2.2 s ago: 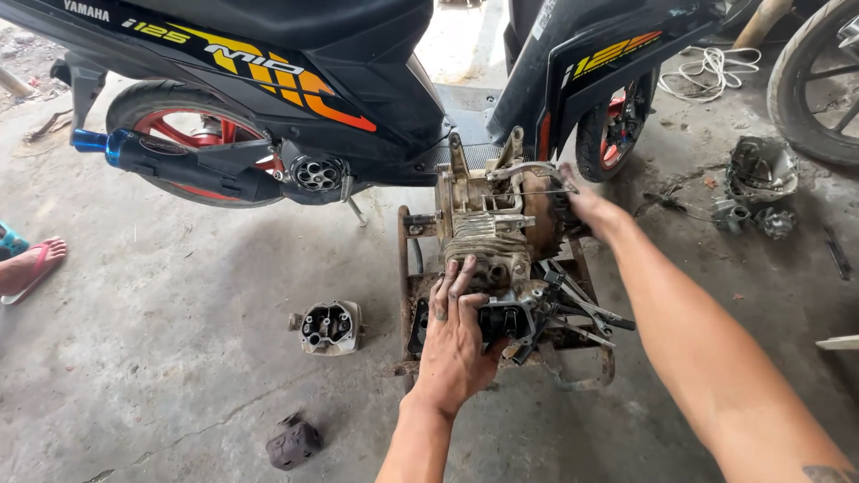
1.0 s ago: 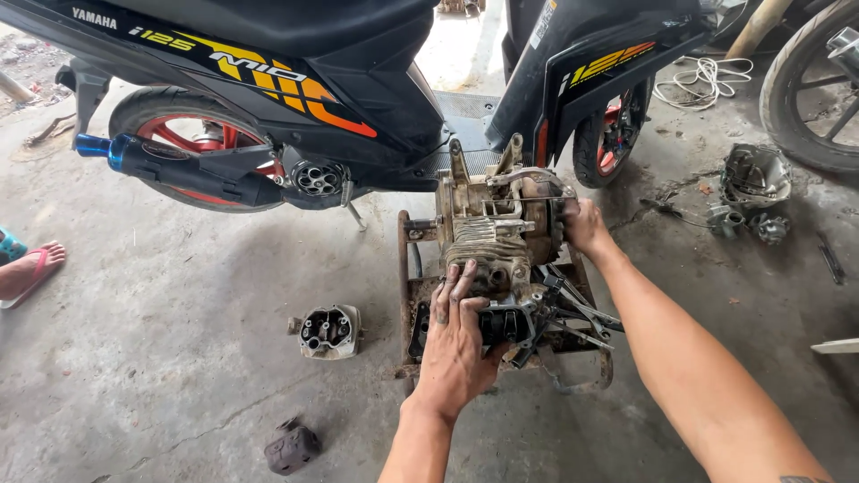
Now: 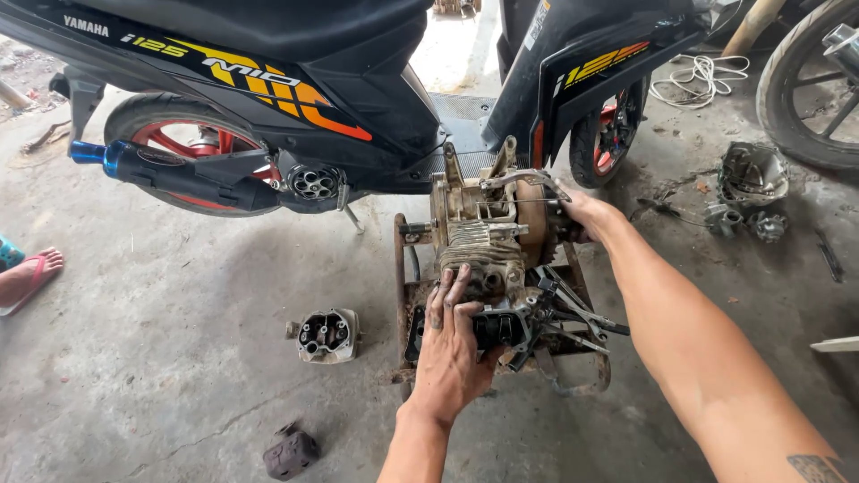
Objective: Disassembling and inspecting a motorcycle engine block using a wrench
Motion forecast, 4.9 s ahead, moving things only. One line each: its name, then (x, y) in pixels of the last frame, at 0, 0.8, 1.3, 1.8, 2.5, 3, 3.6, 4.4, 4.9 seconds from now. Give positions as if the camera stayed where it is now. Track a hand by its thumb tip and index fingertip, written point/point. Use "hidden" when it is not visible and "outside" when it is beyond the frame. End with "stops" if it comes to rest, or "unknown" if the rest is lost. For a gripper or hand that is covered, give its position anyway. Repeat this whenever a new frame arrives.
silver valve cover with black gasket: (417, 333) (417, 333) (417, 333) (417, 333) (417, 333) (430, 343) (465, 398) (508, 453) (513, 429)
left hand: (503, 344)/(477, 314) (500, 340)/(479, 313) (503, 346)/(478, 313) (505, 357)/(482, 308) (404, 362)/(397, 363) (404, 350)/(403, 355) (430, 404)/(441, 402) (474, 436)/(463, 418) (489, 444)/(475, 394)
right hand: (553, 184)/(552, 194) (568, 200)/(560, 213) (569, 203)/(560, 194) (602, 299)/(608, 283) (557, 422)/(552, 417) (535, 438)/(529, 440) (534, 427)/(533, 405) (527, 450)/(522, 433) (523, 447)/(519, 411)

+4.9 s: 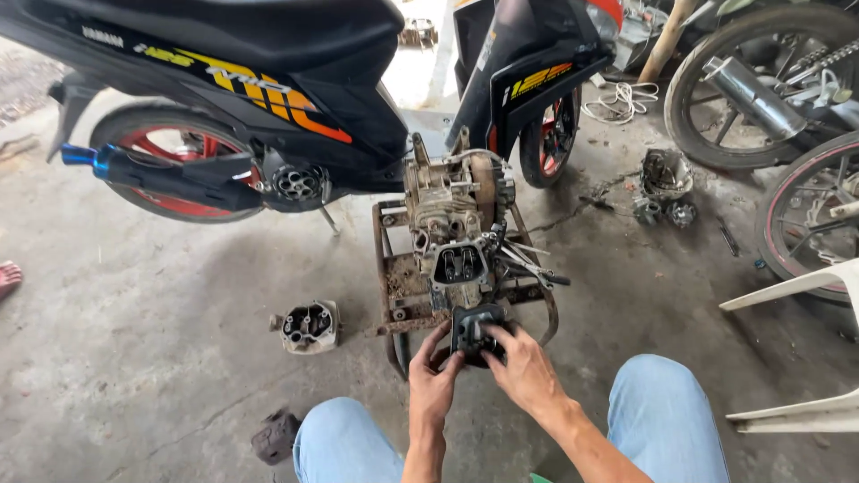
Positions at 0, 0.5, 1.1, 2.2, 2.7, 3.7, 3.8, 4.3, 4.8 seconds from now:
silver valve cover with black gasket: (478, 331) (472, 326) (472, 327) (470, 324) (462, 322) (476, 328) (473, 327) (466, 328) (480, 307)
left hand: (462, 362)/(448, 326) (453, 347)/(442, 326) (451, 345)/(441, 325) (450, 341)/(444, 327) (439, 339)/(440, 326) (464, 353)/(446, 327) (458, 353)/(442, 331) (454, 359)/(437, 332) (439, 321)/(440, 306)
right hand: (488, 359)/(483, 332) (486, 352)/(481, 338) (482, 353)/(476, 335) (482, 348)/(480, 336) (538, 317)/(532, 319) (494, 347)/(490, 342) (494, 349)/(489, 341) (485, 374)/(484, 344) (512, 321)/(503, 304)

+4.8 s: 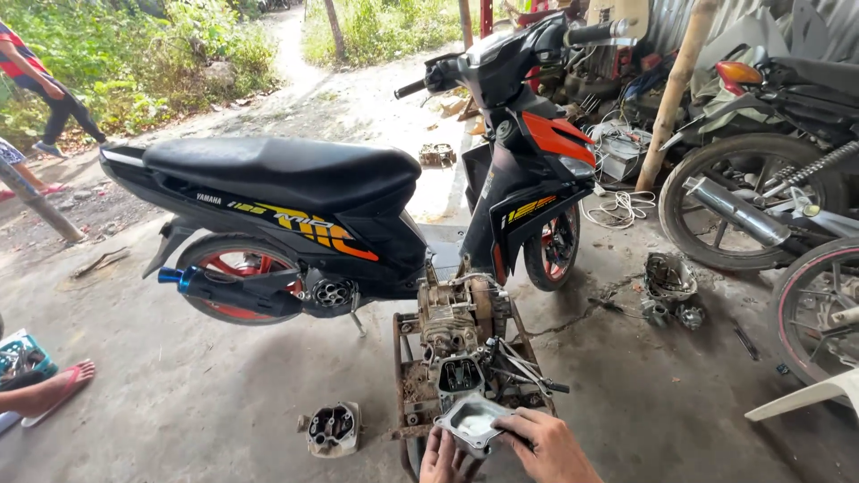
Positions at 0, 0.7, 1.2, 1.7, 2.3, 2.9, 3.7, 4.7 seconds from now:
silver valve cover with black gasket: (474, 424) (471, 390) (470, 396) (473, 409) (474, 460) (477, 407) (467, 402) (462, 377)
left hand: (444, 433)/(448, 417) (451, 408)/(453, 400) (441, 411)/(452, 404) (446, 429)/(450, 413) (466, 444)/(468, 441) (458, 437)/(458, 422) (444, 378)/(431, 358) (455, 396)/(438, 374)
right hand: (505, 438)/(496, 421) (495, 378)/(493, 387) (503, 371)/(497, 395) (492, 385)/(492, 397) (483, 442)/(474, 438) (504, 399)/(496, 404) (488, 396)/(478, 403) (474, 393)/(487, 375)

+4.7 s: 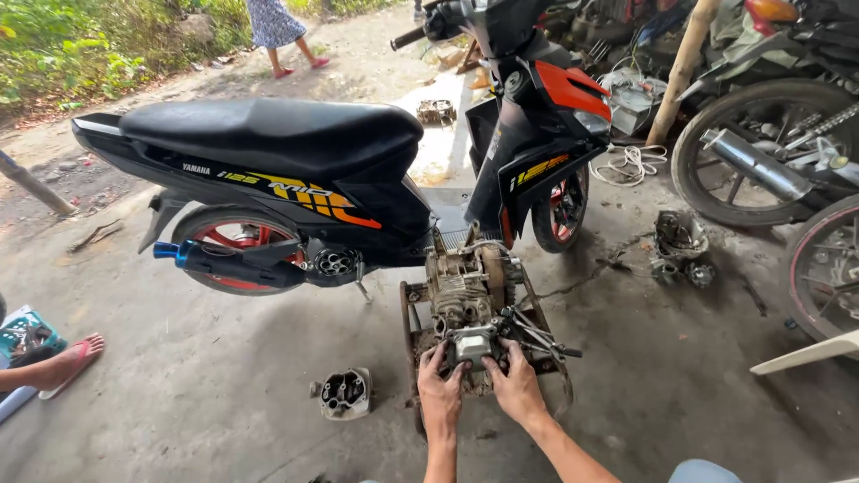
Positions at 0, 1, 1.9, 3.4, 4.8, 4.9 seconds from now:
left hand: (466, 367)/(447, 346) (470, 372)/(451, 351) (469, 375)/(436, 334) (475, 361)/(474, 341) (479, 378)/(457, 336) (478, 380)/(465, 334)
right hand: (485, 363)/(498, 344) (487, 375)/(501, 335) stops

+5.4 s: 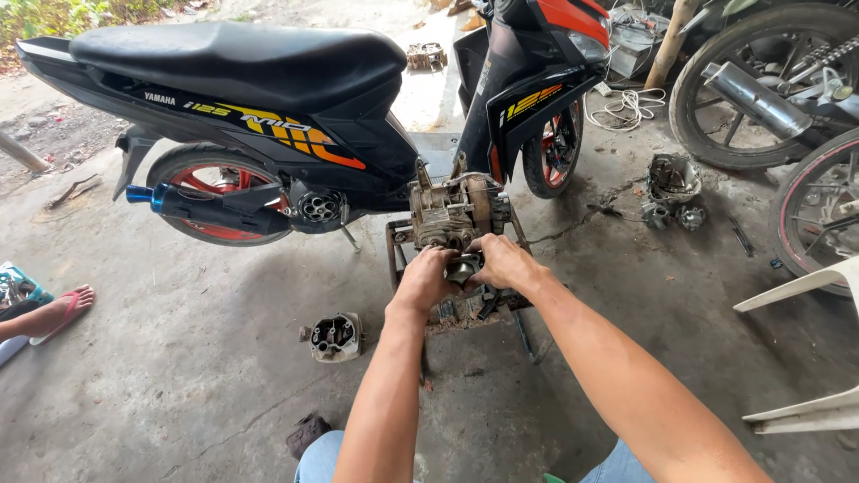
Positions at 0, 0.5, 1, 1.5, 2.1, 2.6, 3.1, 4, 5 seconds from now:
right hand: (466, 291)/(469, 255) (468, 294)/(470, 258) (472, 289)/(470, 260) (472, 289)/(479, 261) (471, 284)/(482, 263) (476, 279)/(483, 266) (465, 289)/(469, 259) (535, 270)/(526, 259) (482, 272)/(482, 275)

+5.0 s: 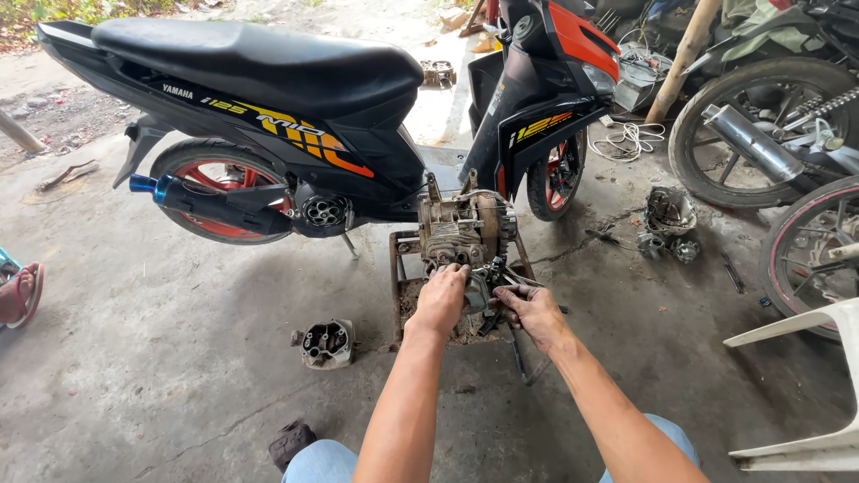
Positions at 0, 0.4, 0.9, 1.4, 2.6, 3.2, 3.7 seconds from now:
right hand: (494, 289)/(493, 291) (490, 287)/(491, 279) (482, 283)/(482, 276) (476, 275)/(484, 280) (484, 275)/(483, 286) stops

